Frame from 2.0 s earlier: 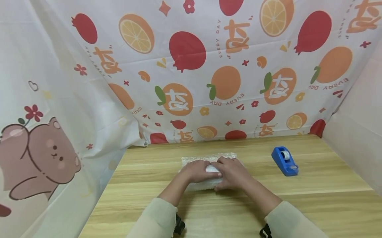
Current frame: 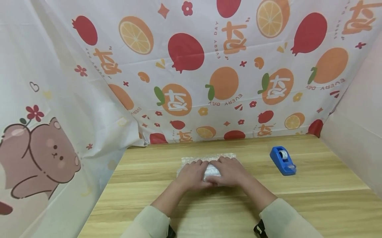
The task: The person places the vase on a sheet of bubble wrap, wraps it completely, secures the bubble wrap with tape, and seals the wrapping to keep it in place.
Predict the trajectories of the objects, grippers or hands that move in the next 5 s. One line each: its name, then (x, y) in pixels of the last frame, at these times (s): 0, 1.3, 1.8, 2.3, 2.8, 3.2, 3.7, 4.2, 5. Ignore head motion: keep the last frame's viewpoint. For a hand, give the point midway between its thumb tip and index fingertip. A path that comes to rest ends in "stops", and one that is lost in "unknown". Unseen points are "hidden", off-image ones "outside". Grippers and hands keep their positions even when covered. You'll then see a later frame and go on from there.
left hand: (202, 175) (200, 168) (200, 167) (199, 166) (198, 164) (198, 163) (196, 163) (195, 164) (194, 167)
right hand: (198, 171) (204, 165) (203, 163) (200, 167) (202, 178) stops

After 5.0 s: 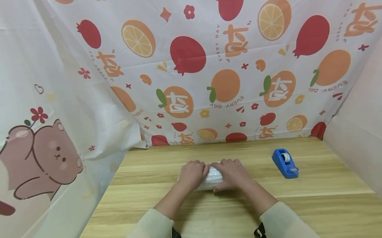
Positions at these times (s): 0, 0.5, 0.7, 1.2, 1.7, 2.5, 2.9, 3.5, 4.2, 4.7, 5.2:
bubble-wrapped vase: (212, 177) (211, 176) (211, 175) (211, 175) (211, 174) (212, 174) (211, 173) (211, 171) (212, 171) (212, 170) (212, 168)
left hand: (196, 169) (200, 174) (200, 179) (196, 183) (196, 183) (197, 181) (197, 180) (200, 175) (199, 173) stops
right hand: (201, 179) (202, 178) (202, 178) (202, 178) (202, 178) (203, 176) (202, 175) (204, 174) (202, 173) (205, 171) (207, 170)

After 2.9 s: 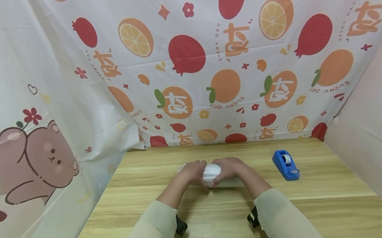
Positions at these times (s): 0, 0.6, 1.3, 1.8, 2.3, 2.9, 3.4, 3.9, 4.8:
left hand: (197, 182) (199, 177) (198, 175) (197, 175) (197, 175) (200, 172) (200, 169) (200, 171) (201, 179)
right hand: (202, 178) (203, 176) (201, 175) (205, 173) (207, 172) (207, 169) (207, 169) (207, 170) (209, 181)

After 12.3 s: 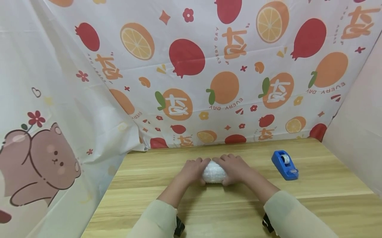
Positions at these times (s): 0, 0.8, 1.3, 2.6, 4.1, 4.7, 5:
left hand: (197, 174) (197, 177) (197, 177) (206, 178) (217, 177) (207, 170) (210, 168)
right hand: (208, 171) (206, 169) (205, 169) (206, 170) (213, 157) (210, 161) (210, 162)

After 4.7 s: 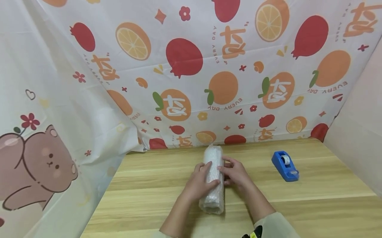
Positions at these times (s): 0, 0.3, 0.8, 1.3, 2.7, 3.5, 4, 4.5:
right hand: (209, 162) (209, 163) (213, 168) (260, 163) (285, 175) (286, 174) (280, 175) (258, 177)

